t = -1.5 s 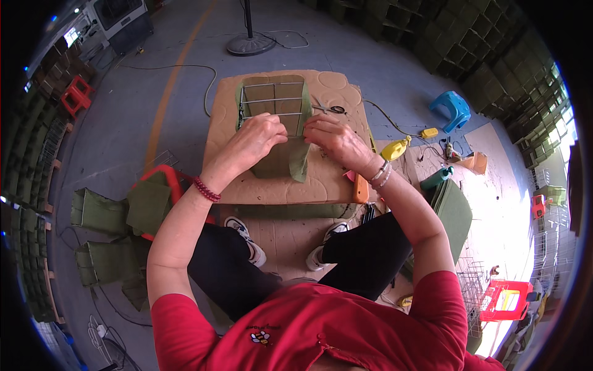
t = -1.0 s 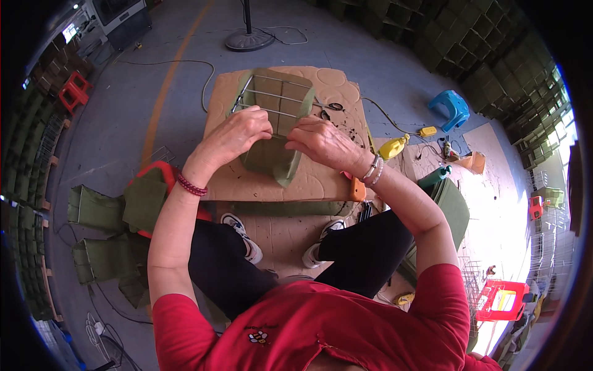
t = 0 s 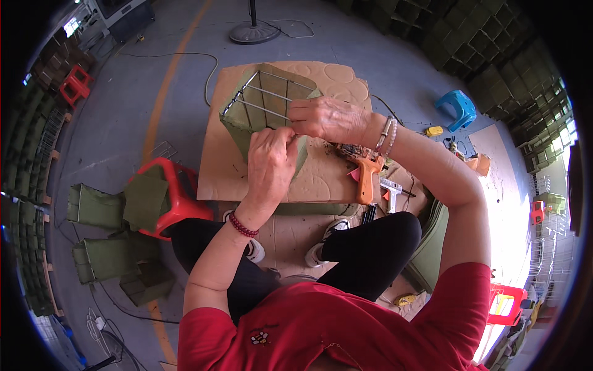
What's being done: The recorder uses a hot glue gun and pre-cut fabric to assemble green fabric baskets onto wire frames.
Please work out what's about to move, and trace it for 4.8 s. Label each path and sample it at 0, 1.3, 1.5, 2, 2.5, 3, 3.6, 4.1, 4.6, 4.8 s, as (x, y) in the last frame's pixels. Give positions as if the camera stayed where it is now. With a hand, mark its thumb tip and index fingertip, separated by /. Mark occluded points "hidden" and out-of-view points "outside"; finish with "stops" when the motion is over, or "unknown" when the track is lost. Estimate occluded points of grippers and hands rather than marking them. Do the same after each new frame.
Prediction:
green fabric wire-frame basket: (266, 109) (283, 115) (285, 115) (285, 112) (280, 113) (281, 109) (278, 107) (282, 103) (283, 118) (276, 115)
left hand: (298, 143)/(295, 138) (287, 146)/(290, 137) (276, 141)/(280, 131) (288, 131)/(292, 124) (258, 143)/(265, 133) (264, 134)/(274, 121) (250, 140)/(253, 134) (270, 132)/(281, 119) (262, 114)/(265, 99) (249, 141)/(255, 131)
right hand: (309, 136)/(307, 129) (337, 141)/(328, 123) (324, 143)/(318, 126) (331, 133)/(326, 126) (306, 144)/(299, 123) (298, 131)/(294, 122) (299, 139)/(290, 124) (292, 132)/(288, 124) (308, 123)/(302, 114) (301, 147)/(295, 129)

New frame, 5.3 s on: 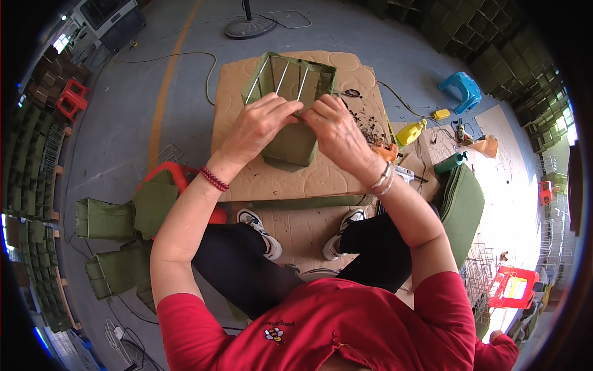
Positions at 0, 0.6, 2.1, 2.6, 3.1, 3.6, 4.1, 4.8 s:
green fabric wire-frame basket: (289, 97) (290, 110) (290, 100) (288, 104) (290, 93) (290, 94) (291, 105) (292, 112)
left hand: (290, 121)/(296, 110) (278, 105)/(282, 95) (284, 113)/(294, 95) (286, 115)/(295, 97) (283, 125)/(294, 98) (292, 122)/(298, 101) (316, 134)/(321, 113) (326, 145)/(330, 124)
right hand: (316, 127)/(307, 118) (322, 123)/(313, 104) (306, 119)/(301, 110) (307, 113)/(306, 96) (299, 131)/(299, 103) (304, 123)/(304, 105) (333, 86)/(343, 91) (336, 74)/(351, 86)

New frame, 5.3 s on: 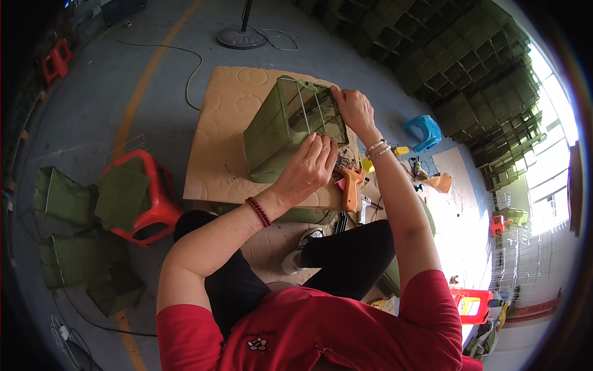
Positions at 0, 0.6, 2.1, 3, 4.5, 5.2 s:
green fabric wire-frame basket: (290, 124) (288, 123) (292, 125) (300, 128) (279, 146) (277, 151)
orange hot glue gun: (350, 177) (350, 177) (350, 177) (343, 174) (312, 226) (298, 243)
left hand: (322, 161)/(330, 142) (316, 158)/(324, 139) (290, 86)/(283, 63) (278, 94)/(285, 83) (247, 129)/(244, 111) (240, 136)/(241, 115)
right hand: (332, 95)/(339, 104) (318, 85)/(315, 82) (308, 95)/(302, 85) (338, 190)/(348, 187) (309, 258)/(306, 230) (302, 267)/(306, 251)

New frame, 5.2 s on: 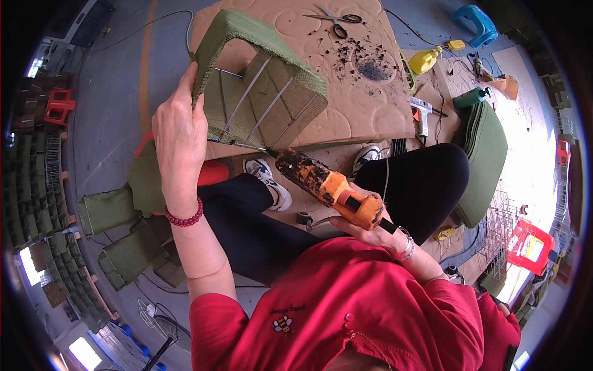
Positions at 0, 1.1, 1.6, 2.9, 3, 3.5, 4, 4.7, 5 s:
orange hot glue gun: (329, 187) (312, 188) (305, 186) (332, 186) (337, 185) (352, 177) (368, 165) (381, 154) (367, 162)
left hand: (196, 91)/(189, 66) (193, 87)/(187, 66) (191, 93)/(186, 68) (193, 88)/(187, 63) (194, 86)/(189, 62) (205, 80)/(199, 54) (212, 76)/(204, 44) stops
right hand: (331, 222)/(335, 201) (315, 222)/(319, 201) (309, 219)/(310, 199) (328, 220)/(333, 202) (331, 219)/(335, 202) (339, 215)/(342, 195) (348, 206)/(351, 194) (357, 195)/(360, 186) (349, 204)/(351, 193)

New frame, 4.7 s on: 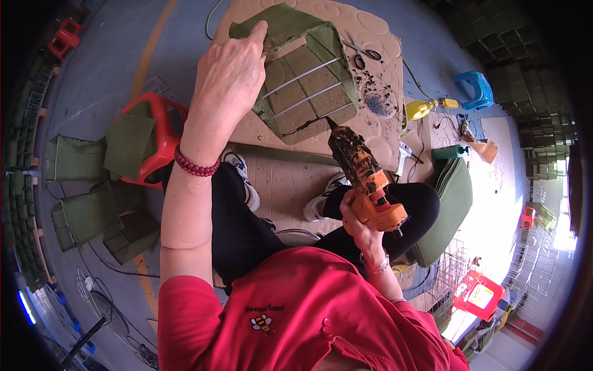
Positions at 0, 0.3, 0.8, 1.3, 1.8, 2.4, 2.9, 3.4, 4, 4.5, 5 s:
green fabric wire-frame basket: (296, 74) (297, 75) (299, 74) (298, 73) (317, 85) (324, 85) (327, 82) (330, 83) stops
orange hot glue gun: (366, 178) (352, 182) (348, 184) (363, 178) (364, 185) (382, 181) (389, 178) (394, 175) (403, 166) stops
left hand: (257, 53)/(261, 22) (258, 55)/(264, 22) (256, 55)/(262, 22) (259, 54)/(264, 21) (296, 58)/(307, 30) (303, 51)/(315, 30) (307, 50)/(321, 29) (315, 50)/(321, 35) (322, 51)/(323, 41) (322, 52)/(319, 45) (313, 59)/(314, 48)
right hand: (339, 208)/(342, 201) (329, 215)/(334, 205) (327, 217)/(330, 206) (338, 207)/(341, 192) (342, 212)/(345, 203) (356, 206)/(359, 201) (362, 202)/(366, 194) (366, 198)/(373, 190) (374, 191)/(380, 181) (372, 187)/(385, 177) (378, 187)/(390, 177)

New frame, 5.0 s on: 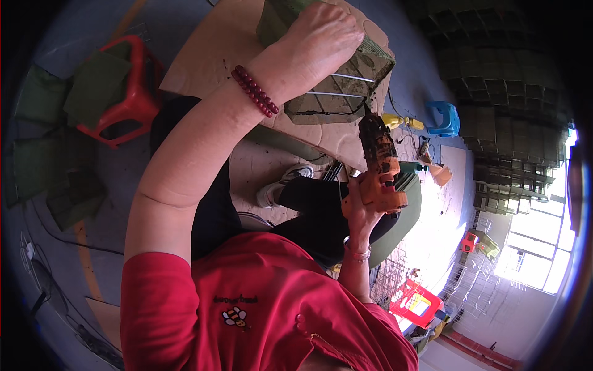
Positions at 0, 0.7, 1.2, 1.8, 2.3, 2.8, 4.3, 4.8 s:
green fabric wire-frame basket: (340, 74) (338, 75) (337, 73) (334, 67) (324, 33) (328, 47) (362, 42) (337, 55)
orange hot glue gun: (382, 164) (374, 166) (369, 169) (374, 176) (370, 122) (399, 130) stops
left hand: (336, 43)/(340, 35) (337, 43)/(341, 34) (336, 40)/(344, 27) (330, 34)/(341, 19) outside outside (328, 48)/(367, 25) (327, 96)/(295, 27)
right hand: (352, 181)/(364, 175) (345, 186)/(359, 176) (341, 189)/(350, 181) (348, 198)/(358, 180) (374, 122)/(361, 112) (375, 129)/(379, 122) (391, 101)/(395, 84) (371, 90)/(375, 68)

